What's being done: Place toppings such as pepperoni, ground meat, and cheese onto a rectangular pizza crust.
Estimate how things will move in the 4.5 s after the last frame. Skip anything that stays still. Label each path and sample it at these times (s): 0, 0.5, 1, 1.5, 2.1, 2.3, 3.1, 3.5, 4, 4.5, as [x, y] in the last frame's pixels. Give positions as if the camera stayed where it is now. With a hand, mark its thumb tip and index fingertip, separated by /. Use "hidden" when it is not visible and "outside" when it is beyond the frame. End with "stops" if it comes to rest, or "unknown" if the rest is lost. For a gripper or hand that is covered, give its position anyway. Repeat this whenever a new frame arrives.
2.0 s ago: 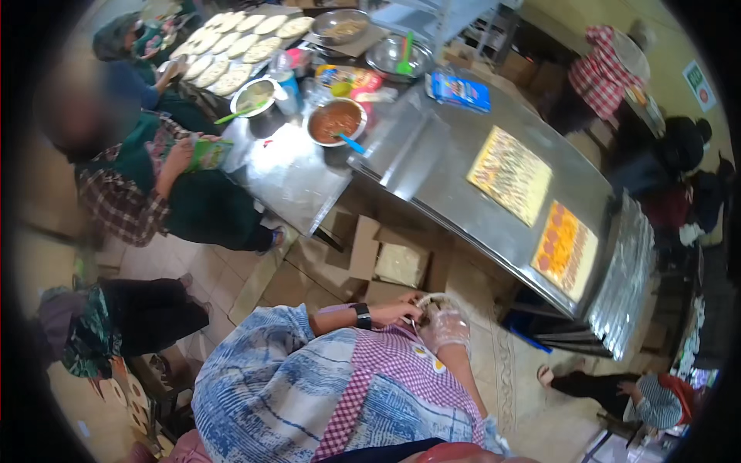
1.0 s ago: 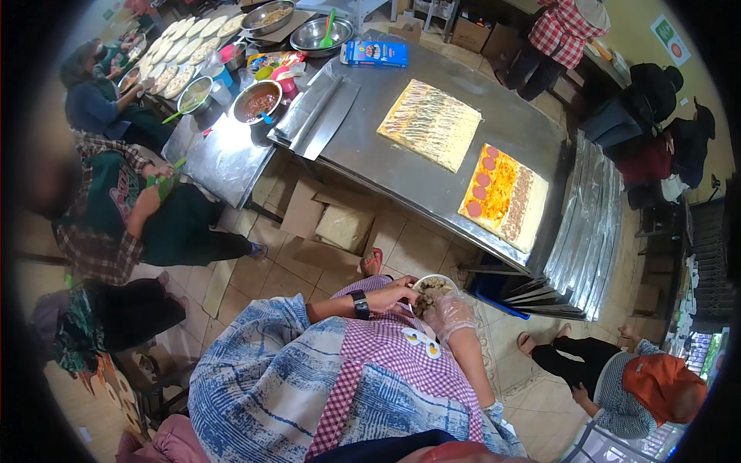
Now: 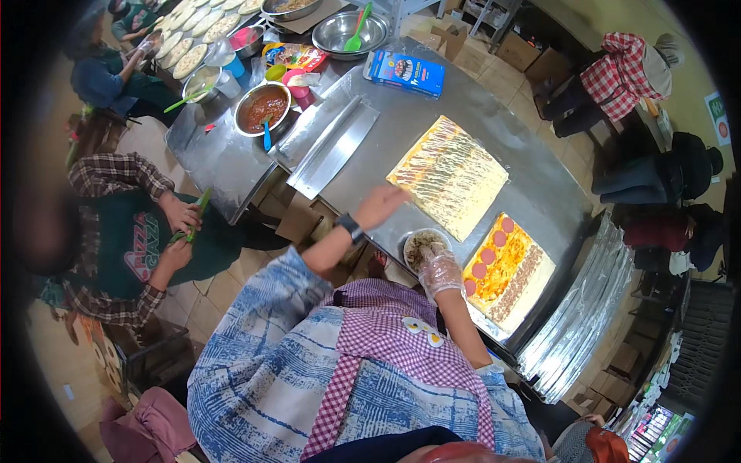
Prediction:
round plastic tub of ground meat: [426, 251] [426, 251] [422, 249] [423, 251] [430, 254] [435, 258] [445, 261] [441, 257] [446, 267] [442, 261]
left hand: [405, 197]/[406, 200] [441, 187]/[443, 197] [412, 264]/[403, 235] [408, 263]/[405, 234] [414, 264]/[415, 243] [414, 267]/[417, 245] [418, 271]/[422, 248] [416, 264]/[417, 243] [431, 270]/[432, 247] [420, 265]/[422, 244]
right hand: [425, 265]/[425, 249] [423, 269]/[419, 251] [418, 265]/[420, 249] [418, 264]/[416, 247] [416, 268]/[418, 255] [419, 263]/[420, 254] [490, 261]/[483, 255] [515, 235]/[517, 228] [515, 245]/[515, 241] [500, 266]/[500, 259]

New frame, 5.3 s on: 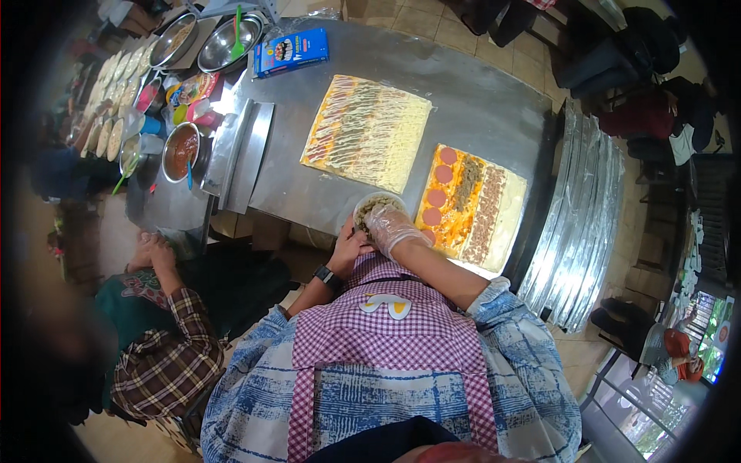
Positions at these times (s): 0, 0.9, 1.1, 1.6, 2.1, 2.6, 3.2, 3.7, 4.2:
left hand: [368, 232]/[367, 208] [292, 219]/[279, 220] [271, 208]/[278, 211] [261, 208]/[278, 212] [258, 214]/[274, 223] stops
right hand: [375, 234]/[371, 220] [391, 223]/[383, 216] [432, 215]/[426, 209] [482, 195]/[481, 191] [486, 178]/[486, 173] [471, 178]/[472, 173] [473, 197]/[472, 193] [471, 227]/[464, 213] [471, 234]/[464, 220]

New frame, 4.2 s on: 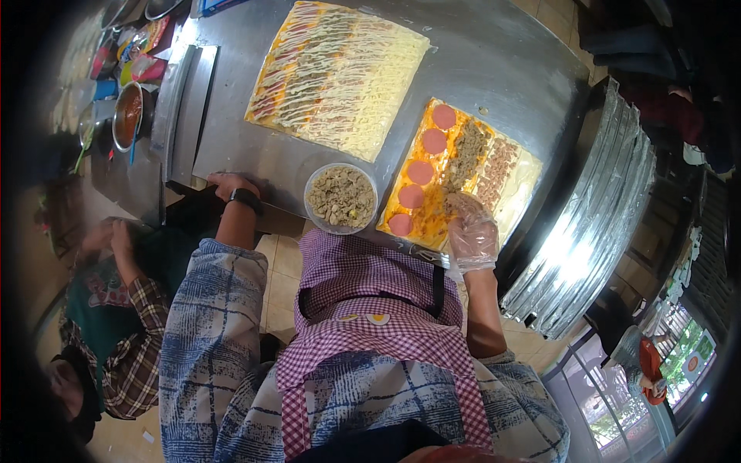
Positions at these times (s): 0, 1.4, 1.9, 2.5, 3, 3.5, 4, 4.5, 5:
right hand: [460, 220]/[453, 200] [494, 104]/[492, 100] [475, 184]/[475, 178] [474, 163]/[477, 156] [482, 135]/[485, 131] [345, 206]/[339, 188] [347, 207]/[346, 200] [463, 206]/[463, 198] [457, 220]/[459, 209]

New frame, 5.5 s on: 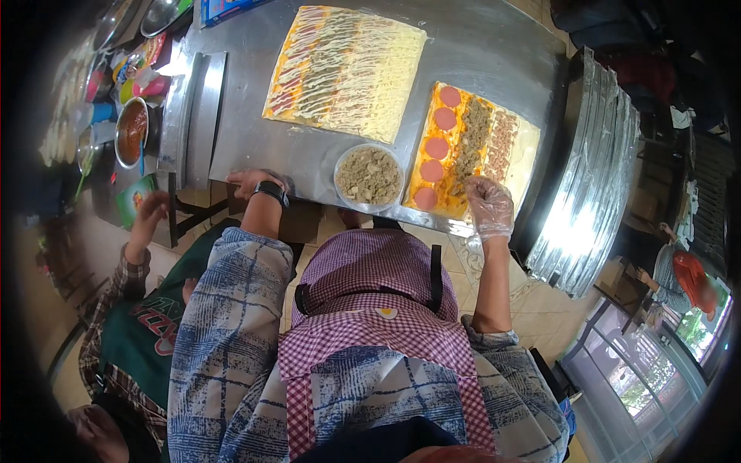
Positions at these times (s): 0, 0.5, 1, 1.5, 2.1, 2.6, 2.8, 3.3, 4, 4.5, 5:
left hand: [227, 183]/[238, 192] [234, 179]/[237, 192] [240, 175]/[233, 191] [242, 169]/[231, 186] [227, 180]/[241, 188] [226, 181]/[243, 187] [225, 181]/[243, 185] [230, 177]/[243, 183] [241, 177]/[239, 189] [350, 198]/[334, 170] [351, 197]/[341, 169]
right hand: [471, 189]/[471, 182] [470, 201]/[466, 188] [460, 201]/[461, 195] [385, 188]/[377, 169] [375, 198]/[376, 192] [460, 207]/[461, 197] [461, 209]/[460, 200] [463, 209]/[462, 203] [388, 187]/[379, 178] [361, 187]/[362, 179] [415, 183]/[412, 173]

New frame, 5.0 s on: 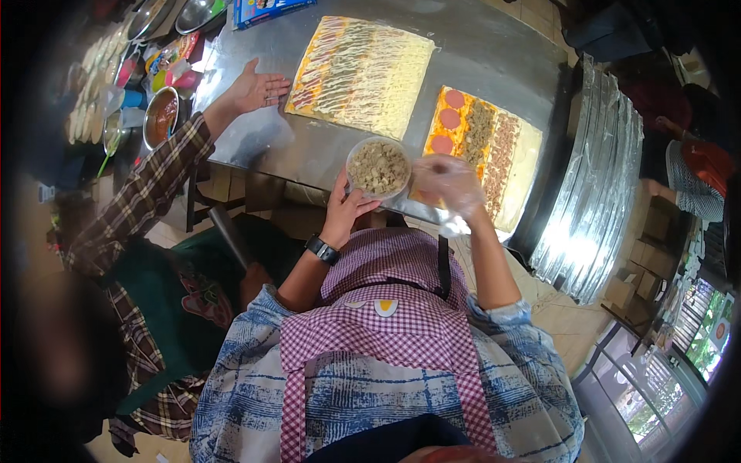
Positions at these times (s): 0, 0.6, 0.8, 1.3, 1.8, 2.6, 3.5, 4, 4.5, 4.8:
right hand: [420, 175]/[419, 167] [478, 201]/[477, 194] [484, 187]/[484, 178] [489, 161]/[487, 155] [485, 179]/[481, 172] [469, 194]/[470, 191] [480, 154]/[482, 153] [370, 182]/[366, 168] [380, 176]/[381, 168] [460, 172]/[457, 163]

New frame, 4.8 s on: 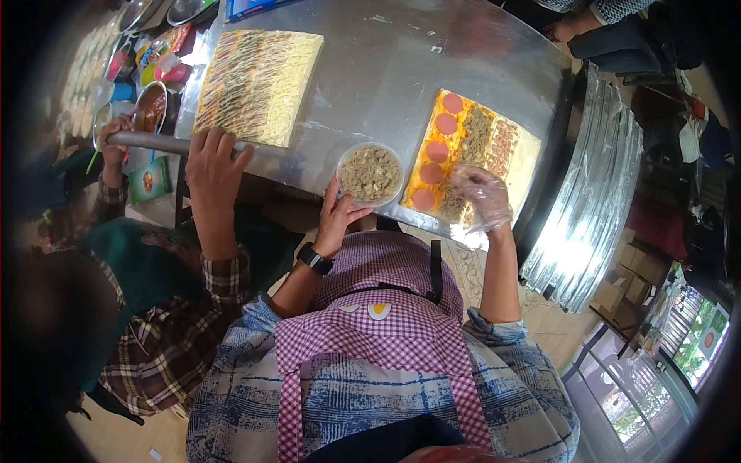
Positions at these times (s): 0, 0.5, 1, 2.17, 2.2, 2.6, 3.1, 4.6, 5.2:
right hand: [454, 180]/[451, 170] [488, 142]/[487, 134] [489, 115]/[489, 108] [481, 95]/[483, 92] [482, 95]/[482, 91] [487, 145]/[483, 140] [468, 170]/[470, 168] [368, 184]/[363, 169] [371, 178]/[368, 169]

